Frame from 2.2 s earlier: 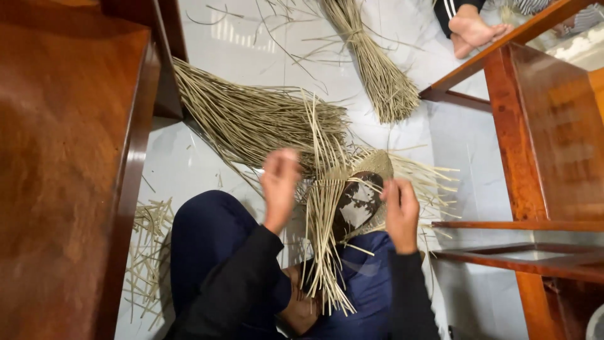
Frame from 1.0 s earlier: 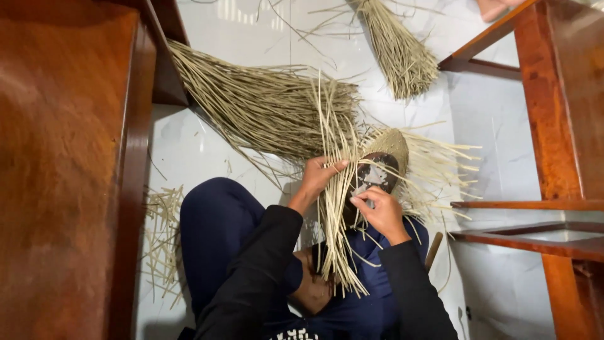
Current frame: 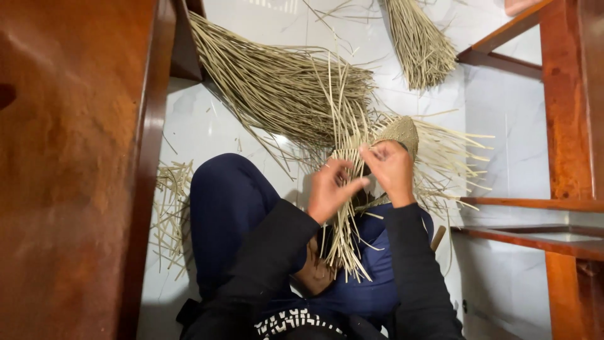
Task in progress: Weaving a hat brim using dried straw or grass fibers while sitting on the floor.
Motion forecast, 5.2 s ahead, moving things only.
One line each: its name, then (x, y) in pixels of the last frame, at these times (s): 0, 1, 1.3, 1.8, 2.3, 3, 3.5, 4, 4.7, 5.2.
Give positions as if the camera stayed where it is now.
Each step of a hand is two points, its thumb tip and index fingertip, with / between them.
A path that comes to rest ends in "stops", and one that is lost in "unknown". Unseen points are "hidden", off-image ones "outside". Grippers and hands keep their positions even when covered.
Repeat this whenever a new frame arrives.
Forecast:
partly woven straw hat on a dark mold: (368, 159) (367, 159) (365, 160) (366, 161) (369, 160) (358, 161) (356, 164) (364, 161) stops
left hand: (367, 180)/(352, 166) (347, 161)/(341, 153) (321, 147)/(325, 148) (333, 153)/(333, 150) (334, 151)/(335, 151) (331, 149)/(334, 151) (331, 150)/(333, 149) (336, 152)/(338, 148) (341, 151)/(342, 149) (341, 150)/(340, 151)
right hand: (360, 151)/(369, 153) (366, 160)/(363, 164) (352, 156)/(353, 156) (352, 156)/(355, 155) (386, 159)/(390, 161) (345, 135)/(347, 130) (333, 151)/(345, 142) (335, 150)/(342, 146) (338, 148)/(346, 145) (343, 152)/(346, 149)

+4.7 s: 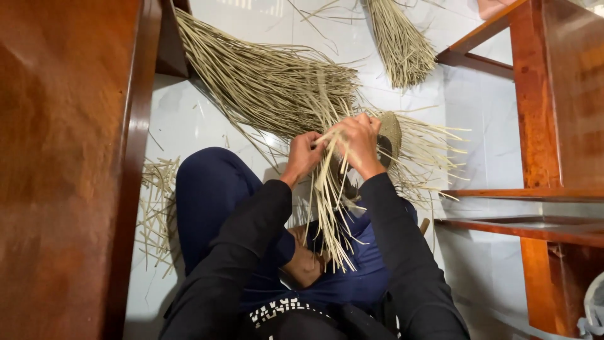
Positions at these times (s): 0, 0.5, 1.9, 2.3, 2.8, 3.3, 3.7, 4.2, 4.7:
left hand: (328, 141)/(328, 139) (327, 140)/(327, 141) (332, 135)/(328, 142) (333, 137)/(325, 143) (337, 133)/(327, 140) (339, 135)/(324, 141) (339, 133)/(325, 139) (342, 134)/(325, 141) (344, 135)/(345, 127)
right hand: (325, 138)/(333, 135) (329, 140)/(332, 138) (339, 136)/(347, 136) (339, 146)/(342, 144) (342, 146)/(345, 145) (341, 142)/(342, 138) (344, 145)/(349, 144) (345, 137)/(347, 135) (345, 134)/(351, 135)

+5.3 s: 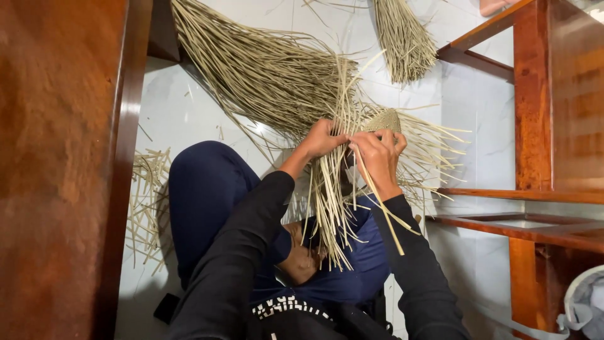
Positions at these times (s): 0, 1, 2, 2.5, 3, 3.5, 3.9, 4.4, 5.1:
left hand: (349, 133)/(331, 138) (352, 129)/(341, 139) (356, 132)/(340, 140) (355, 136)/(347, 141) (357, 138)/(348, 133) (354, 140)/(347, 141) (351, 137)/(339, 138) (294, 111)/(307, 121) (293, 149)/(295, 153)
right hand: (352, 143)/(352, 142) (351, 134)/(360, 133) (380, 136)/(367, 144) (366, 142)/(371, 141) (356, 211)/(352, 208) (357, 248)/(353, 253) (357, 271)/(360, 278) (369, 147)/(363, 139) (339, 144)/(340, 142)

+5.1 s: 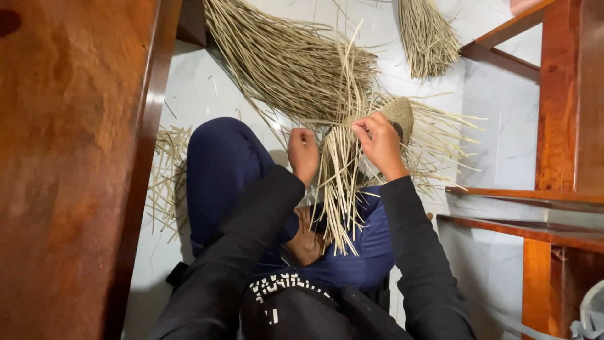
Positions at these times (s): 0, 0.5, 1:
left hand: (308, 132)/(310, 136) (333, 128)/(332, 124) (339, 126)/(339, 129)
right hand: (354, 129)/(354, 126) (351, 129)/(354, 127) (502, 97)/(508, 101)

